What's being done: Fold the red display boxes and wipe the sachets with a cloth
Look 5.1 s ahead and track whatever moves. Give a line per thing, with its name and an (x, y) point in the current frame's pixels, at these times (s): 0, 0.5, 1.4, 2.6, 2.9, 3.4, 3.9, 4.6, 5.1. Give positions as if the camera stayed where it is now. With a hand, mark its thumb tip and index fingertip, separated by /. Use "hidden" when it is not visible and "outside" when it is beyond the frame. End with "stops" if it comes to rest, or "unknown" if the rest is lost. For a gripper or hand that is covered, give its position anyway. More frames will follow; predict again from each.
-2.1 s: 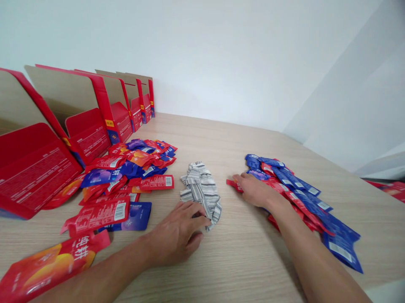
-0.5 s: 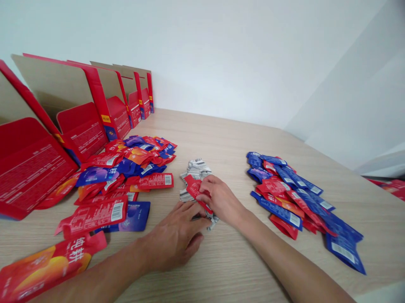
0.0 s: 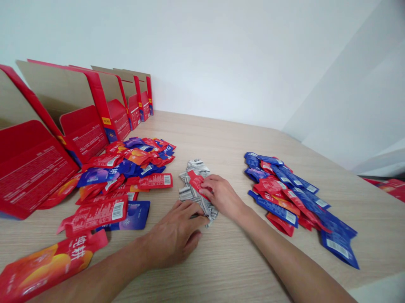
red sachet with orange fruit print: (199, 184) (200, 179) (201, 184) (203, 170) (142, 193) (127, 201) stops
blue sachet with purple fruit print: (275, 208) (275, 208) (275, 208) (275, 208) (275, 208) (275, 208) (253, 200) (215, 187) (202, 185)
right hand: (199, 190)/(201, 194) (202, 186)/(204, 187) (202, 194)/(206, 190) (206, 170)/(206, 168) (146, 190)/(147, 183) (161, 193)/(156, 186) unknown

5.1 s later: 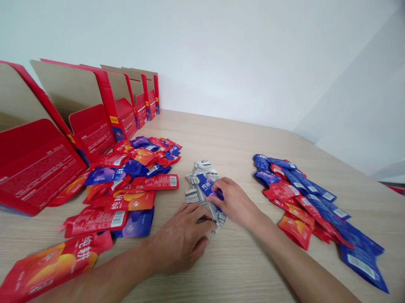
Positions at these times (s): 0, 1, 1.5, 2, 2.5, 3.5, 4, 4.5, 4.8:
blue sachet with purple fruit print: (209, 189) (219, 180) (208, 184) (215, 176) (223, 170) (106, 215) (117, 212) stops
blue sachet with purple fruit print: (266, 178) (266, 178) (266, 178) (266, 178) (266, 178) (266, 178) (266, 178) (240, 173) (222, 169)
right hand: (208, 197)/(212, 195) (225, 177)/(222, 171) (207, 195)/(210, 193) (217, 184)/(218, 184) (228, 171)/(226, 171) (140, 203)/(142, 195) (250, 173)/(262, 166) unknown

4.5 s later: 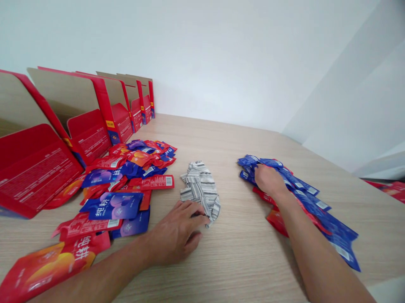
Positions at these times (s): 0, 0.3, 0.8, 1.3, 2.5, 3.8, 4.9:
blue sachet with purple fruit print: (231, 171) (213, 167) (195, 179) (210, 174) (205, 173) (97, 210) (97, 210)
blue sachet with purple fruit print: (246, 176) (246, 176) (246, 176) (246, 176) (246, 176) (248, 172) (237, 166)

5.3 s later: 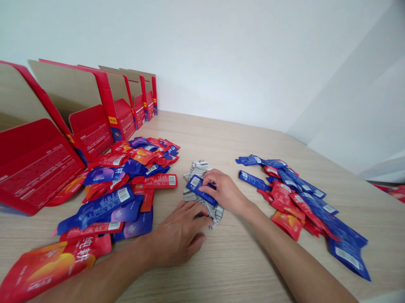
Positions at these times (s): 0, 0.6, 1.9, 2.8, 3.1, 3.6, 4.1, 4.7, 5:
blue sachet with purple fruit print: (202, 189) (200, 186) (202, 186) (216, 178) (198, 173) (112, 170) (97, 170) stops
blue sachet with purple fruit print: (254, 180) (254, 180) (254, 180) (254, 180) (254, 180) (254, 180) (244, 175) (228, 176) (202, 189)
right hand: (200, 188)/(203, 189) (197, 193)/(202, 189) (204, 189)/(205, 184) (218, 186)/(222, 180) (197, 173)/(199, 171) (114, 183)/(119, 170) (237, 179)/(237, 165) (225, 169)/(220, 168) (200, 192)/(199, 186)

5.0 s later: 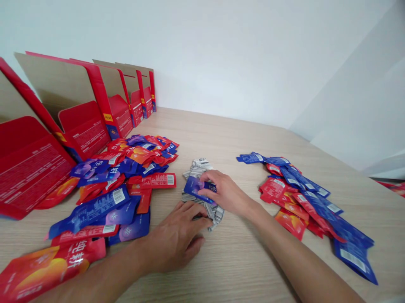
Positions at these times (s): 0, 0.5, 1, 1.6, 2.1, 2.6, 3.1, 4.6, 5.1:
blue sachet with purple fruit print: (201, 189) (199, 185) (214, 170) (203, 182) (207, 183) (218, 178) (170, 158) (104, 152) (104, 152)
red sachet with orange fruit print: (274, 188) (274, 188) (274, 188) (274, 188) (274, 188) (274, 188) (274, 188) hidden (225, 176)
right hand: (199, 192)/(198, 186) (199, 194)/(201, 193) (221, 176)/(216, 172) (203, 189)/(204, 189) (210, 186)/(212, 179) (218, 182)/(224, 180) (175, 162)/(177, 158) unknown

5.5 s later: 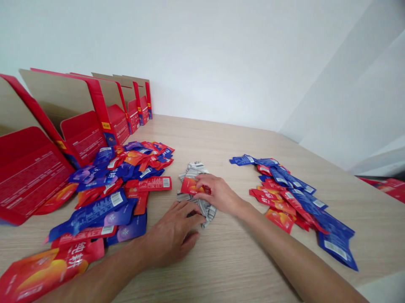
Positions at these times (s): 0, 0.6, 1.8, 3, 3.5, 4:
red sachet with orange fruit print: (194, 187) (200, 177) (196, 188) (142, 166) (107, 159) (87, 166)
right hand: (195, 196)/(197, 192) (204, 184)/(205, 187) (196, 194)/(194, 196) (150, 167)/(153, 163) (157, 165)/(156, 161) (248, 164)/(243, 156)

